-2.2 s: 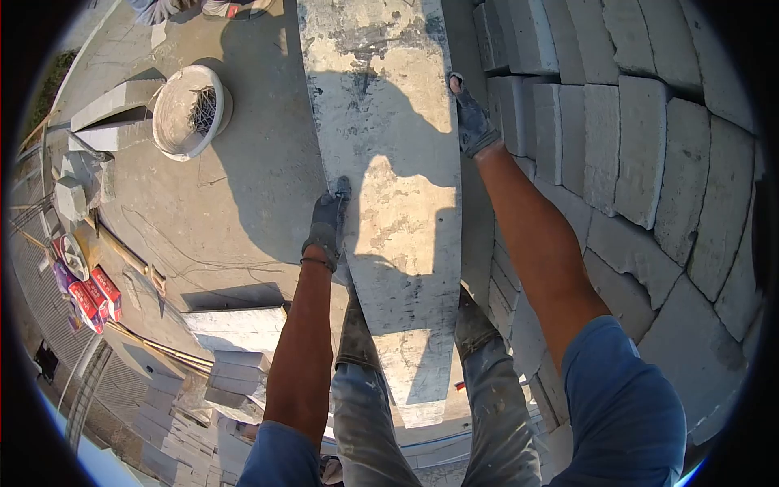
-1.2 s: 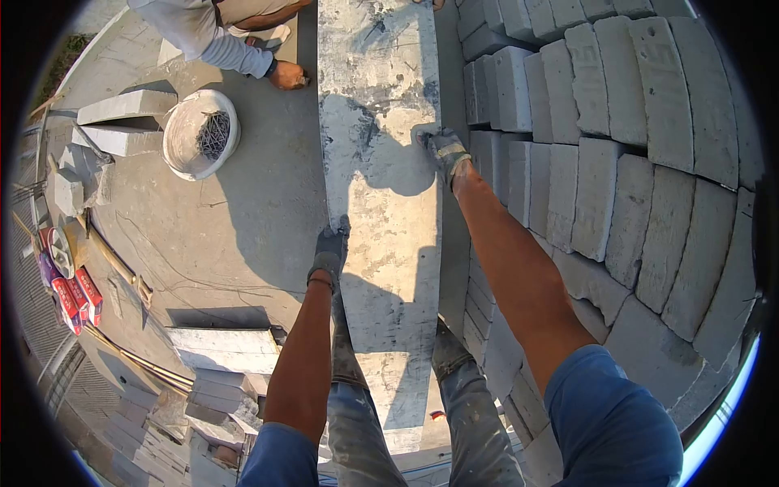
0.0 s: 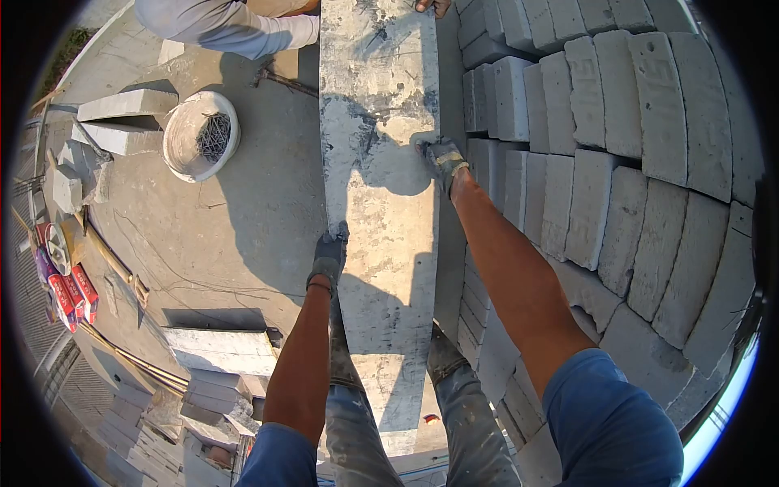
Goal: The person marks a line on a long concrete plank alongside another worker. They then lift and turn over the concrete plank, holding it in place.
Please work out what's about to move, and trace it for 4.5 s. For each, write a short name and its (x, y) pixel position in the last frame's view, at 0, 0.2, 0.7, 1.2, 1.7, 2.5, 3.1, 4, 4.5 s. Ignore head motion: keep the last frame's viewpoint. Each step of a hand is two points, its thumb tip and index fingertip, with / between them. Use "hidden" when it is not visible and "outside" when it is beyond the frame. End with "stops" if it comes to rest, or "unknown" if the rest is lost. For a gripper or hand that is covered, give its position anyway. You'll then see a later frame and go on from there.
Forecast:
right hand: (417, 143)/(421, 146) (418, 143)/(423, 147) (417, 144)/(425, 149) (416, 144)/(425, 150) (417, 142)/(423, 147) (416, 144)/(423, 146) (420, 143)/(419, 153) (429, 155)/(429, 160) (428, 157)/(419, 155)

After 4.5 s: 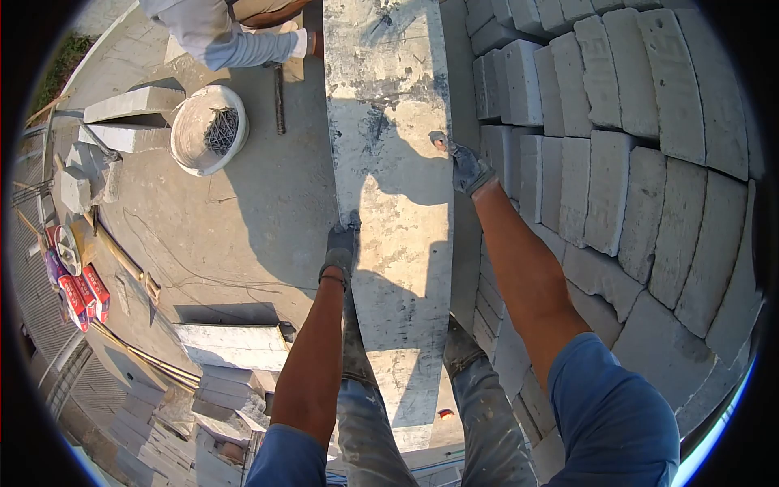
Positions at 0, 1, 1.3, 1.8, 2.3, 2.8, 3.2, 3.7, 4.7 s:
right hand: (441, 142)/(431, 140) (425, 136)/(431, 144) stops

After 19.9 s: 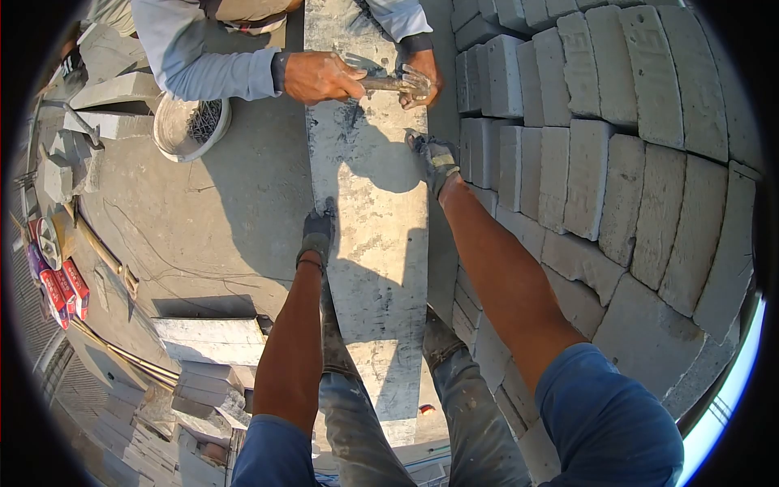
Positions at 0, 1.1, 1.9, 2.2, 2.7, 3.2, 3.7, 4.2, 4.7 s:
long weathered grey-white plank: (371, 212) (371, 212) (370, 212) (370, 212) (370, 213) (371, 212) (371, 213) (372, 211) (376, 231)
left hand: (331, 197)/(324, 209) (331, 197)/(327, 209) (333, 197)/(327, 206) (332, 197)/(326, 208) (331, 196)/(326, 208) (331, 197)/(327, 206) (331, 198)/(325, 209) (333, 197)/(328, 209) (342, 310)/(334, 303)

